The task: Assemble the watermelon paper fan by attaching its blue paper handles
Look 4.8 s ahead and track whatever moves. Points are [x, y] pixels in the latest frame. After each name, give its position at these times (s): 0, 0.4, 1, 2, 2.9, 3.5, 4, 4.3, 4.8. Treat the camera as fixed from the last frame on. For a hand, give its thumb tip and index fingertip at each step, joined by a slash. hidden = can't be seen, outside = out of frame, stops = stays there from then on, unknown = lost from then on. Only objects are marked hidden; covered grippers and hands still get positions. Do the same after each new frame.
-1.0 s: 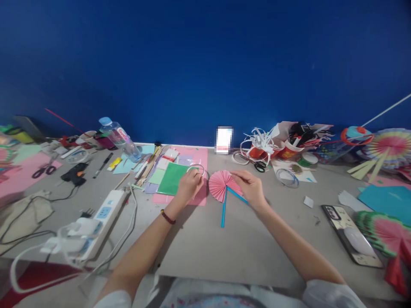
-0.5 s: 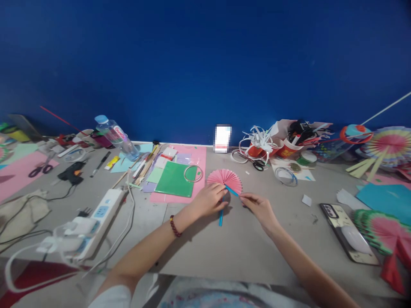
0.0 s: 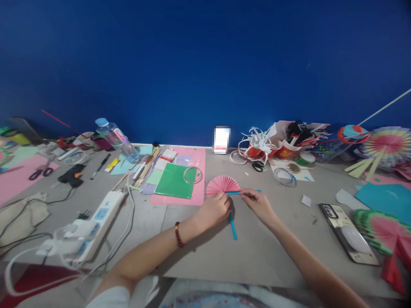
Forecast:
watermelon paper fan with blue handles: [223, 189] [223, 192] [221, 192] [226, 199] [219, 180] [219, 179] [218, 183] stops
left hand: [231, 210]/[231, 205] [239, 214]/[235, 204] [237, 216]/[234, 204] [226, 190]/[225, 188] [219, 171]/[218, 171] [220, 174]/[218, 173] [221, 176]/[215, 167] [223, 176]/[211, 164] [224, 175]/[221, 166]
right hand: [242, 196]/[239, 195] [241, 195]/[238, 195] [233, 191]/[230, 192] [233, 185]/[230, 185] [220, 171]/[231, 152] [221, 172]/[228, 155] [222, 171]/[229, 155] stops

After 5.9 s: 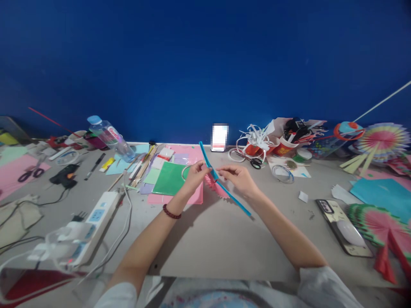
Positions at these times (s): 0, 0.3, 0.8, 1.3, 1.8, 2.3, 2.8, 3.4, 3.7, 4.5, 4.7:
right hand: [220, 171]/[217, 170] [220, 173]/[218, 173] [218, 173]/[219, 167] [219, 173]/[222, 167] [219, 174]/[222, 168] [221, 168]/[223, 172] [220, 173]/[223, 168] [219, 174]/[222, 172] [219, 172]/[221, 174] [221, 174]/[219, 179] [220, 174]/[219, 178]

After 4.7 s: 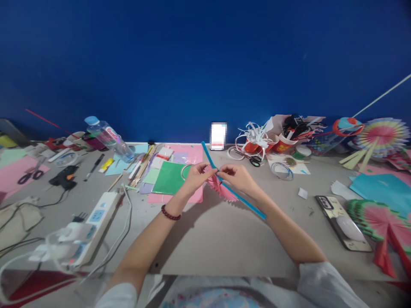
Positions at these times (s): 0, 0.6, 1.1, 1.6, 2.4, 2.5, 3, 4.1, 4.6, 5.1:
left hand: [218, 169]/[213, 173] [216, 167]/[210, 170] [218, 169]/[214, 165] [217, 171]/[214, 160] [219, 172]/[217, 162] [219, 171]/[216, 162] [217, 172]/[215, 161] [209, 164]/[208, 161] [214, 166]/[209, 168] [215, 167]/[210, 169]
right hand: [219, 173]/[218, 177] [221, 172]/[218, 173] [221, 173]/[217, 173] [223, 174]/[218, 176] [222, 176]/[219, 180] [222, 176]/[219, 179] [221, 177]/[218, 180] [255, 148]/[255, 148] [261, 136]/[260, 136] [264, 134]/[258, 131]

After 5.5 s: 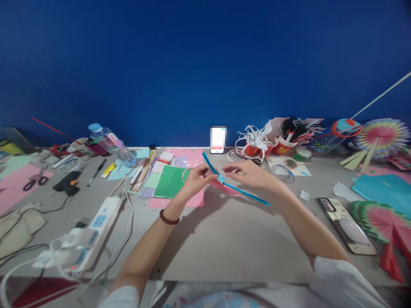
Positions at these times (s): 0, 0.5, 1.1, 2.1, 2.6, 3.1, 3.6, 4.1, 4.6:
watermelon paper fan with blue handles: [224, 184] [223, 184] [222, 184] [219, 184] [213, 181] [212, 182] [211, 179] [214, 181] [216, 186]
left hand: [220, 175]/[217, 170] [219, 175]/[216, 170] [218, 173]/[214, 170] [208, 170]/[210, 168] [210, 173]/[209, 171] [207, 169]/[205, 169] [208, 170]/[205, 170] [212, 175]/[211, 166] [215, 175]/[211, 172]
right hand: [228, 172]/[222, 171] [223, 178]/[219, 176] [223, 177]/[218, 177] [222, 177]/[215, 176] [223, 177]/[218, 180] [215, 181]/[215, 180] [218, 176]/[210, 174] [217, 173]/[210, 171] [216, 175]/[211, 177]

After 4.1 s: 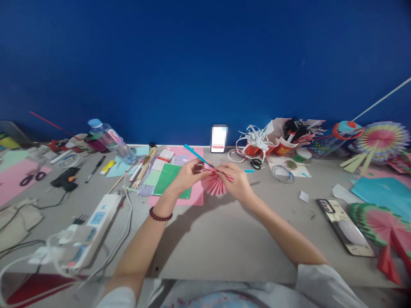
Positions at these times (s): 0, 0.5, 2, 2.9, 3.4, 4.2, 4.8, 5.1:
left hand: [213, 174]/[212, 165] [215, 174]/[211, 171] [217, 175]/[216, 174] [219, 177]/[220, 170] [217, 176]/[219, 170] [218, 181]/[218, 177] [216, 176]/[217, 171] [214, 174]/[217, 171]
right hand: [218, 172]/[211, 170] [217, 174]/[212, 176] [221, 174]/[215, 176] [219, 175]/[216, 172] [220, 176]/[218, 172] [217, 182]/[217, 177] [219, 179]/[214, 173] [219, 179]/[213, 171]

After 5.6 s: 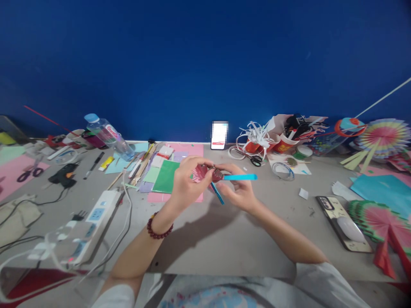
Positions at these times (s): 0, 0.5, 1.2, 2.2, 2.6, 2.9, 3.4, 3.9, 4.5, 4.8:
watermelon paper fan with blue handles: [214, 175] [214, 173] [214, 182] [219, 183] [219, 183] [218, 182] [219, 184] [218, 184] [217, 180] [222, 174]
left hand: [211, 169]/[213, 166] [208, 167]/[215, 165] [212, 169]/[218, 169] [220, 176]/[220, 171] [220, 176]/[221, 172] [220, 174]/[221, 171] [220, 174]/[219, 171] [219, 173]/[219, 171] [219, 170]/[217, 164] [217, 170]/[219, 169]
right hand: [217, 182]/[214, 169] [226, 184]/[215, 171] [220, 172]/[220, 170] [225, 172]/[223, 172] [224, 173]/[223, 174] [224, 172]/[222, 172] [224, 172]/[221, 172] [223, 170]/[222, 172] [223, 170]/[219, 167] [226, 167]/[222, 163]

